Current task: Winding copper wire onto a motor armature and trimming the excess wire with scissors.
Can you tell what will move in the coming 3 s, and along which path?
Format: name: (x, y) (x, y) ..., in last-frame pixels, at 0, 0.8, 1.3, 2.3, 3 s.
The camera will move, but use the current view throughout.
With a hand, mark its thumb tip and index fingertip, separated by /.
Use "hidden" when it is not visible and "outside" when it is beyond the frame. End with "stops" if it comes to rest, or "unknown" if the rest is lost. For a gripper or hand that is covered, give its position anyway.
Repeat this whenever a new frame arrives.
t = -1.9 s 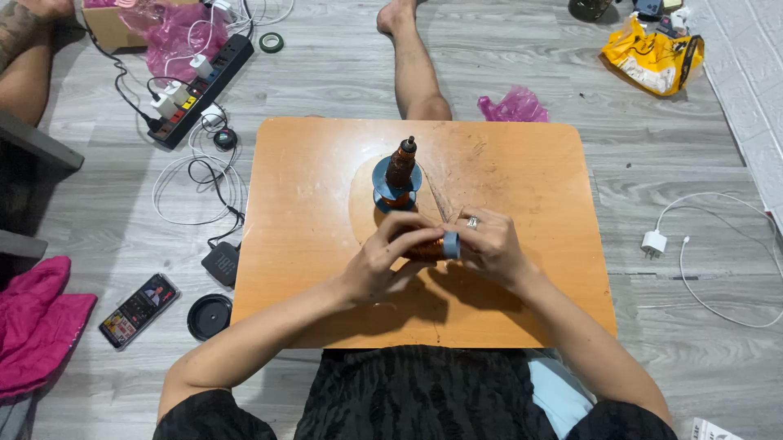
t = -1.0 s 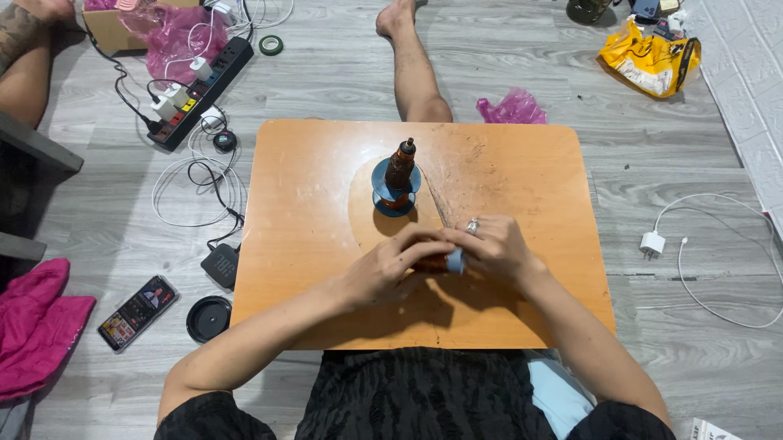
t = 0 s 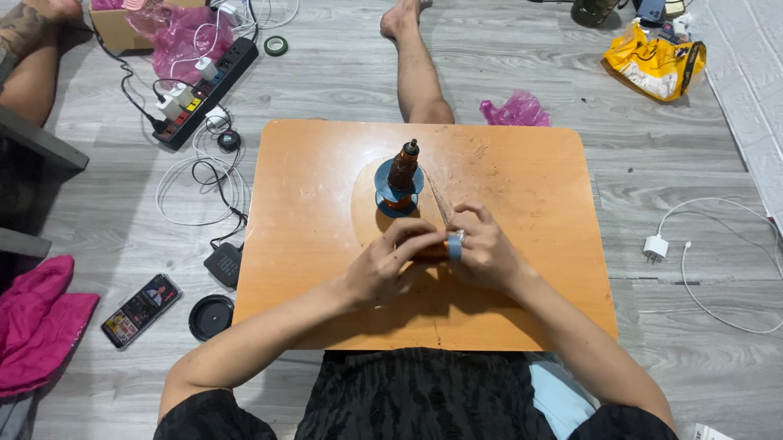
small grey tube wound with copper wire: (434, 247) (441, 256) (416, 231) (416, 239) (417, 251)
left hand: (431, 258)/(443, 234) (436, 266)/(436, 250) (422, 236)/(416, 229) (425, 252)/(409, 224) (407, 188)/(393, 133)
right hand: (438, 251)/(440, 251) (458, 237)/(444, 234) (438, 240)/(435, 238) (430, 249)/(425, 232) (444, 254)/(416, 238)

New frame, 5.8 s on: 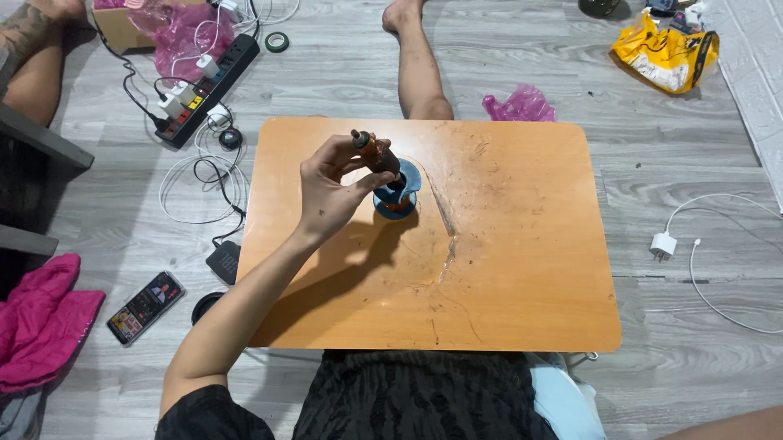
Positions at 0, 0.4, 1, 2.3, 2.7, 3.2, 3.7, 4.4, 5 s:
small grey tube wound with copper wire: hidden (730, 236) (479, 202) (426, 236) (421, 236) (433, 270) (432, 234) (432, 242) (442, 265)
brown motor armature: (379, 156) (397, 165) (410, 173) stops
left hand: (396, 174)/(374, 141) (402, 184)/(400, 153) (403, 196)/(401, 150) (442, 245)/(437, 212) (431, 244)/(440, 212) (439, 287)/(455, 258) (430, 245)/(443, 218) (438, 257)/(446, 225) (440, 279)/(452, 238)

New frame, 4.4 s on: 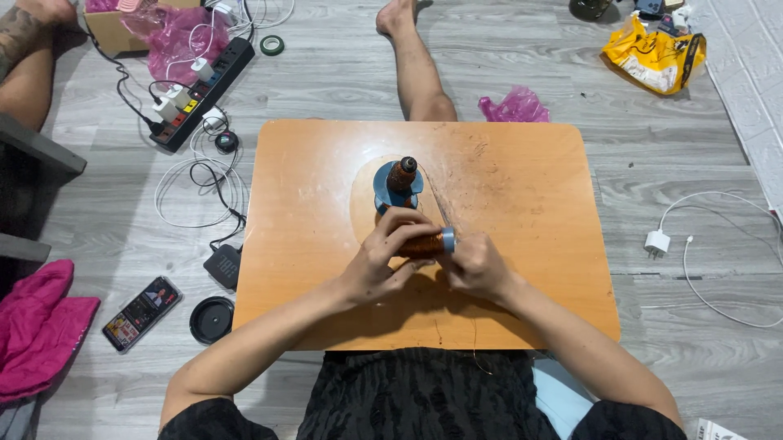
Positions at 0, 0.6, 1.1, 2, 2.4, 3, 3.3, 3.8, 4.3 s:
small grey tube wound with copper wire: (426, 243) (436, 265) (422, 234) (420, 230) (434, 258) (424, 231) (446, 274) (414, 236) (433, 265)
left hand: (432, 257)/(439, 226) (435, 280)/(446, 238) (430, 253)/(424, 228) (427, 244)/(424, 220) (441, 270)/(445, 250) (431, 244)/(433, 222) (442, 286)/(450, 261) (426, 247)/(422, 222) (434, 281)/(437, 251)
right hand: (436, 254)/(442, 261) (470, 248)/(453, 246) (444, 259)/(440, 265) (443, 249)/(446, 259) (472, 243)/(456, 240) (452, 269)/(441, 264) (472, 245)/(461, 238) (459, 261)/(453, 260) (448, 246)/(442, 244)

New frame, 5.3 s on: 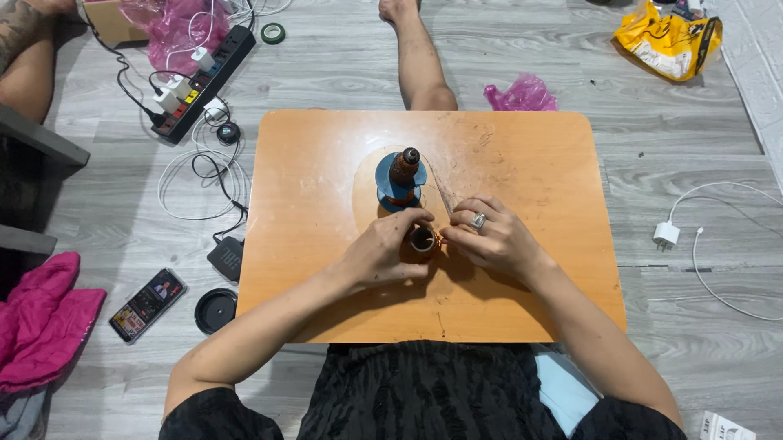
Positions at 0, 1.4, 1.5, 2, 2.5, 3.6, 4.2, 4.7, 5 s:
brown motor armature: (405, 167) (405, 167) (405, 167) (397, 169) (374, 134) (441, 199) (425, 186) (415, 198) (427, 216)
left hand: (425, 261)/(430, 215) (429, 262)/(434, 216) (437, 268)/(434, 215) (403, 189)/(406, 145) (399, 150)/(388, 121) (454, 222)/(435, 177) (424, 193)/(416, 179) (406, 193)/(417, 186) (416, 210)/(427, 207)
right hand: (450, 234)/(446, 230) (466, 226)/(452, 222) (469, 225)/(455, 220) (483, 210)/(469, 203) (486, 202)/(473, 195) (443, 248)/(442, 213) (453, 232)/(443, 230) (471, 230)/(458, 233) (487, 224)/(474, 225)

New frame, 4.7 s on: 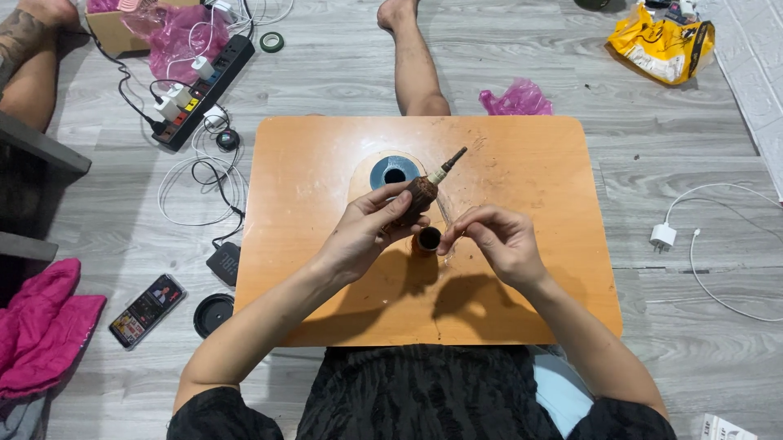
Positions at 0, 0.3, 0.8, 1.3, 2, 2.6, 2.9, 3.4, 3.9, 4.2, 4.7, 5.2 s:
brown motor armature: (415, 199) (427, 216) (425, 222) (425, 222) (419, 223) (423, 231) (424, 231) (424, 232) (428, 219) (421, 218) (415, 213) (410, 206)
left hand: (406, 194)/(417, 187) (416, 211)/(427, 208) (417, 209)/(432, 216) (429, 235)/(436, 215) (431, 236)/(429, 207) (433, 247)/(440, 220) (431, 245)/(437, 221) (432, 249)/(430, 216) (433, 232)/(429, 201) (431, 227)/(425, 197) (421, 221)/(420, 196) (412, 210)/(414, 184)
right hand: (470, 230)/(457, 233) (486, 224)/(474, 225) (507, 213)/(496, 213) (510, 206)/(499, 205) (453, 245)/(457, 226) (457, 228)/(458, 231) (457, 226)/(457, 227) (456, 229)/(460, 229) (464, 230)/(466, 227) (455, 235)/(458, 233) (450, 238)/(453, 235) (447, 245)/(443, 242)

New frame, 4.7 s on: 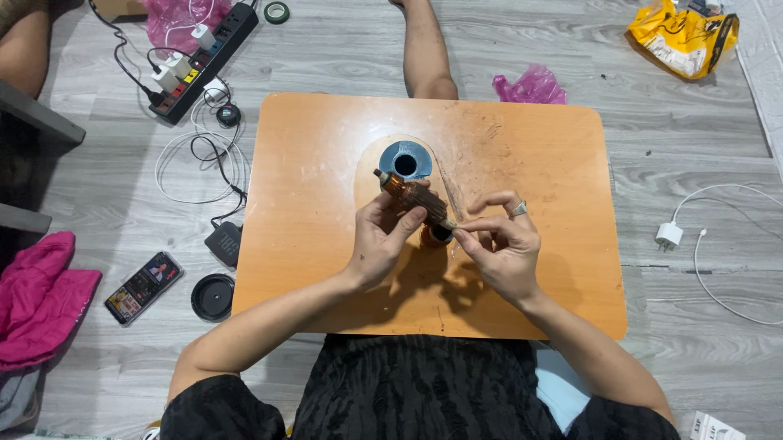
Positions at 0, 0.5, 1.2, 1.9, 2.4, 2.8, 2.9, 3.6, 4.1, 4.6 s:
brown motor armature: (422, 202) (417, 194) (422, 195) (433, 200) (439, 211) (446, 212) (447, 214) (450, 223) (444, 223) (442, 225)
left hand: (429, 210)/(429, 183) (420, 198)/(423, 171) (425, 201)/(418, 160) (434, 210)/(436, 168) (437, 235)/(447, 184) (439, 234)/(452, 175) (437, 235)/(451, 177) (440, 245)/(461, 193) (435, 243)/(465, 190) (441, 234)/(465, 194)
right hand: (457, 228)/(460, 226) (453, 235)/(450, 232) (460, 224)/(458, 223) (464, 222)/(462, 223) (462, 222)/(461, 223) (466, 219)/(467, 220) (470, 217)/(470, 218) (474, 216)/(479, 217) (474, 221)/(475, 222) (474, 222)/(467, 228)

